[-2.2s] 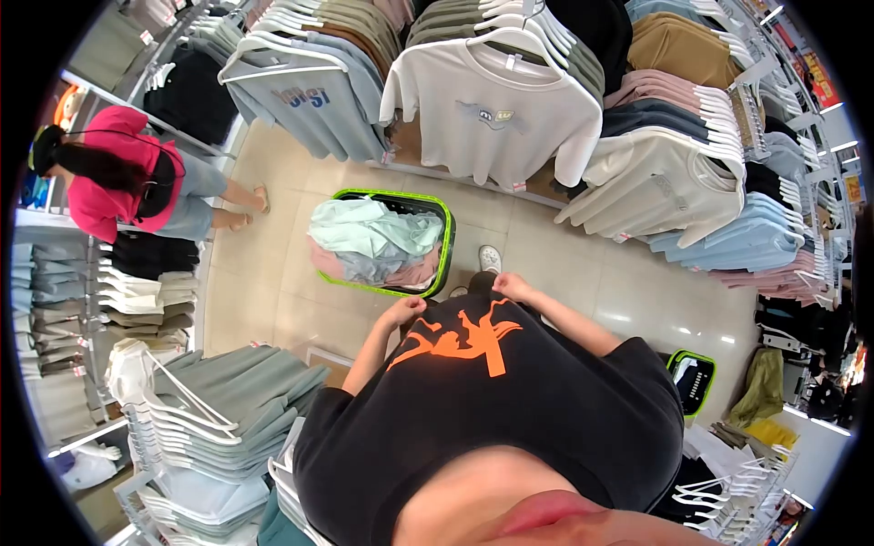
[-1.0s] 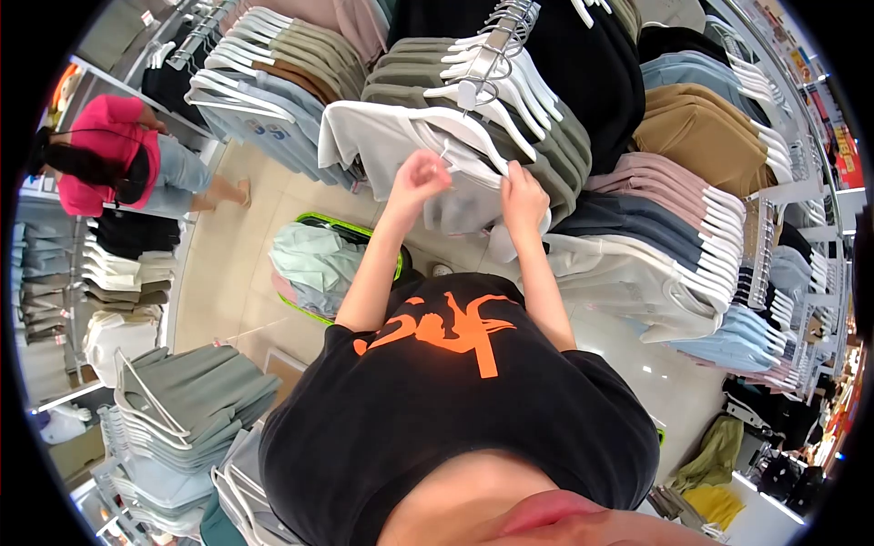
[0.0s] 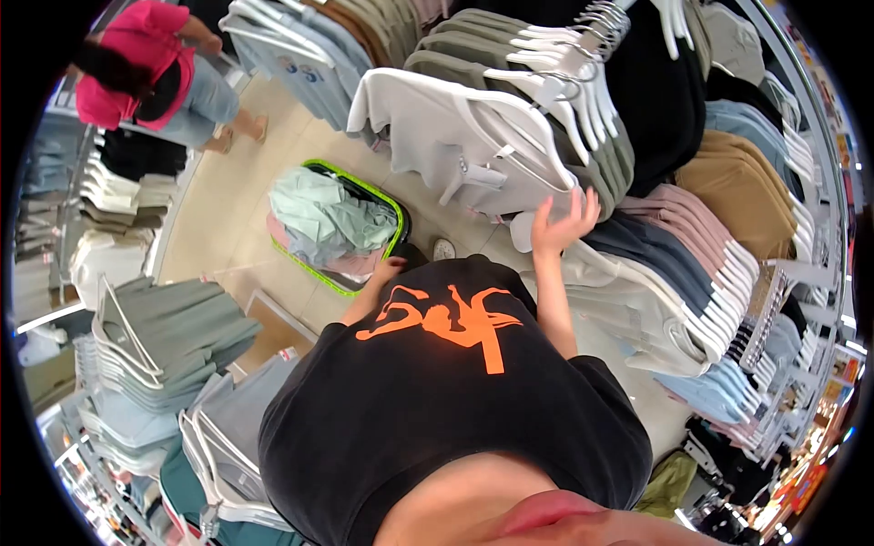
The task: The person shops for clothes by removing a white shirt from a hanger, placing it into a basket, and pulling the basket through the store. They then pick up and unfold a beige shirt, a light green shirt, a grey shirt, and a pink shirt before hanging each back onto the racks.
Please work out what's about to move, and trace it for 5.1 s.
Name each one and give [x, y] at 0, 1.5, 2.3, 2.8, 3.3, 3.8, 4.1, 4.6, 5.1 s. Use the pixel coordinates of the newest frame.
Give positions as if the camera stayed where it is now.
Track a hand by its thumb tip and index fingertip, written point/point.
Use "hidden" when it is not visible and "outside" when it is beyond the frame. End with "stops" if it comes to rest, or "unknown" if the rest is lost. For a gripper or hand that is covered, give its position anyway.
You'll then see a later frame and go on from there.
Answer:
grey T-shirt with HIGHEST print: [317, 246] [317, 246] [273, 263] [237, 327] [268, 447] [409, 464] [388, 456] [348, 423] [213, 422]
left hand: [399, 266]/[406, 261] [290, 240]/[283, 239] [266, 283]/[265, 286] [257, 360]/[259, 349] [339, 333]/[331, 280] [345, 336]/[347, 318] [277, 313]/[275, 298] [234, 402]/[230, 398] [190, 398]/[182, 396]
right hand: [551, 198]/[573, 189] [365, 280]/[364, 269] [320, 283]/[319, 255] [283, 324]/[277, 307] [308, 479]/[288, 441] outside outside/[596, 531] [520, 433]/[526, 414] [316, 370]/[316, 337]

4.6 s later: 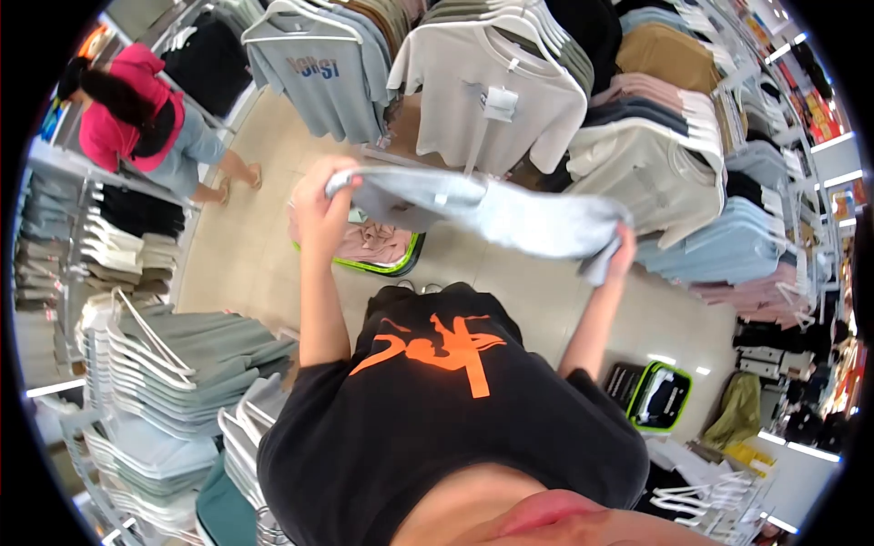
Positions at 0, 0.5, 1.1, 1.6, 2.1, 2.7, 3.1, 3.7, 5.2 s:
grey T-shirt with HIGHEST print: [478, 212] [334, 243] [247, 181] [252, 158] [297, 197] [305, 167] [275, 142] [259, 135] [279, 83]
left hand: [358, 174]/[354, 168] [283, 205]/[274, 200] [157, 149]/[156, 144] [162, 152]/[162, 153] [254, 215]/[252, 206] [250, 178]/[252, 166] [222, 139]/[225, 135] [233, 111]/[237, 104] [242, 33]/[249, 23]
right hand: [618, 224]/[613, 210] [404, 254]/[401, 215] [294, 116]/[297, 115] [274, 134]/[278, 126] [315, 214]/[321, 214] [326, 143]/[329, 146] [271, 120]/[272, 107] [208, 122]/[212, 106] [275, 52]/[275, 48]

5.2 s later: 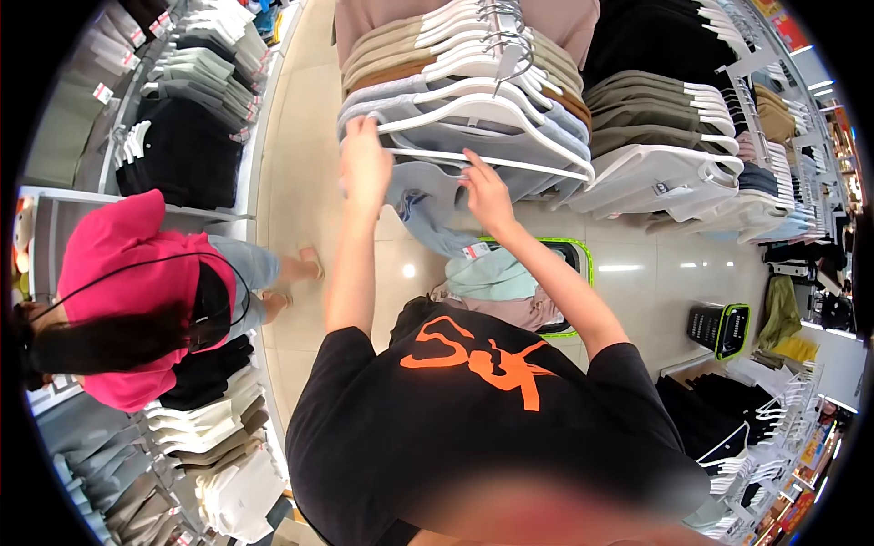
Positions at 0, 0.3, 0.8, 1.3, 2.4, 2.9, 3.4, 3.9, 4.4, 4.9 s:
grey T-shirt with HIGHEST print: [423, 198] [394, 158] [411, 148] [464, 172] [474, 168] stops
pink T-shirt: [492, 311] [492, 311] [492, 311] [492, 311] [492, 311] [492, 311] [516, 313] [514, 316] [497, 311] [533, 317]
white plastic hanger: [481, 130] [508, 133] [505, 149] [514, 137] [465, 102] stops
left hand: [374, 147]/[375, 120] [504, 116]/[495, 86] [507, 113]/[491, 95] [515, 116]/[493, 95] [447, 321]/[446, 312] [477, 335]/[472, 315] [487, 294]/[478, 294] [493, 298]/[490, 290] [474, 287]/[465, 284] [554, 346]/[548, 345]
right hand: [466, 180]/[467, 174] [456, 187]/[456, 175] [515, 214]/[516, 206] [594, 222]/[594, 217] [532, 382]/[535, 377] [523, 367]/[528, 361] [514, 388]/[514, 385] [527, 376]/[526, 371] [501, 320]/[509, 315] [533, 327]/[549, 319]

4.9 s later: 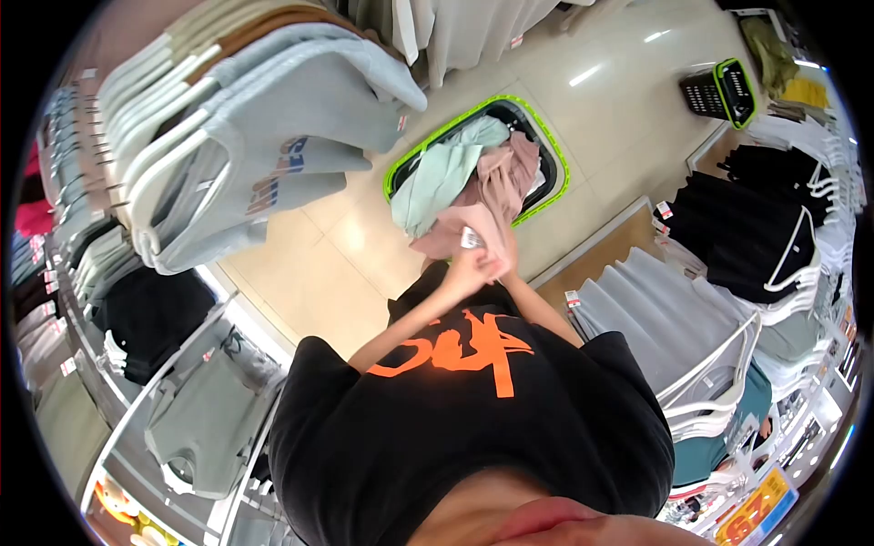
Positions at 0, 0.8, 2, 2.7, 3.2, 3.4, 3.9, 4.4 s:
pink T-shirt: [467, 235] [626, 415] [748, 338] [784, 235] [777, 143] [786, 107] hidden hidden
left hand: [501, 264]/[497, 264] [523, 264]/[532, 263] [710, 379]/[722, 380] [793, 212]/[797, 209] [806, 135]/[806, 134] [811, 92]/[809, 89] unknown
right hand: [487, 234]/[497, 215] [616, 435]/[628, 413] [760, 354]/[762, 338] [794, 239]/[796, 228] [771, 161]/[771, 158] [790, 145]/[790, 145] unknown

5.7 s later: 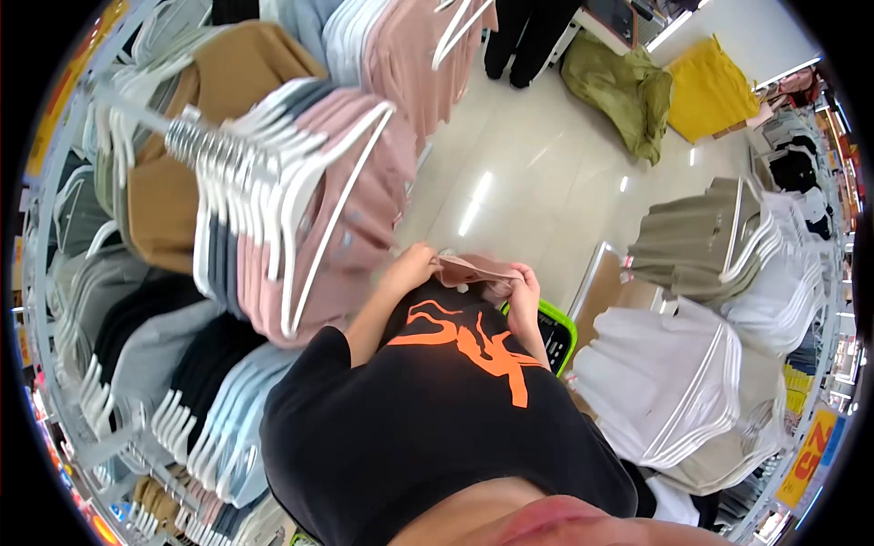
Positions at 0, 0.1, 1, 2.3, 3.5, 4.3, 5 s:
pink T-shirt: [471, 270] [485, 249] [486, 118] [447, 91] [454, 62] [475, 54] [445, 78]
white plastic hanger: [462, 25] [462, 25] [462, 25] [468, 27] [474, 26] [443, 38] [414, 43]
left hand: [430, 268]/[438, 262] [447, 231]/[450, 227] [473, 88]/[469, 82] [447, 27]/[431, 15] outside outside [513, 201]/[512, 204]
right hand: [510, 280]/[509, 265] [521, 246]/[520, 230] [522, 58]/[511, 48] [464, 31]/[461, 31] [516, 16]/[512, 12] outside [534, 102]/[535, 102]

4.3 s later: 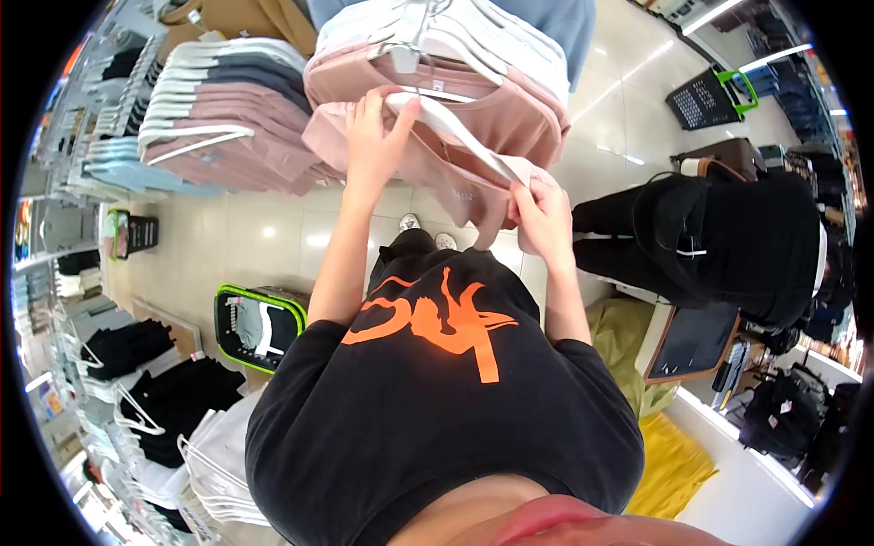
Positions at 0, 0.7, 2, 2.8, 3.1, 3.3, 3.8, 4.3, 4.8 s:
pink T-shirt: [437, 171] [461, 158] hidden hidden hidden hidden hidden hidden hidden
white plastic hanger: [451, 126] [487, 105] hidden hidden hidden hidden hidden hidden hidden
left hand: [419, 110]/[395, 90] [344, 277]/[344, 278] [207, 294]/[213, 296] [156, 299]/[159, 297] [154, 289]/[157, 286] [136, 289]/[140, 289] [122, 293]/[124, 291] [100, 282]/[102, 281] [97, 268]/[99, 267]
right hand: [517, 189]/[514, 210] [475, 269]/[481, 271] [209, 196]/[213, 197] [143, 223]/[145, 226] [136, 221]/[138, 223] [129, 215]/[131, 216] [118, 224]/[121, 224] [108, 226]/[110, 226] [98, 226]/[100, 226]

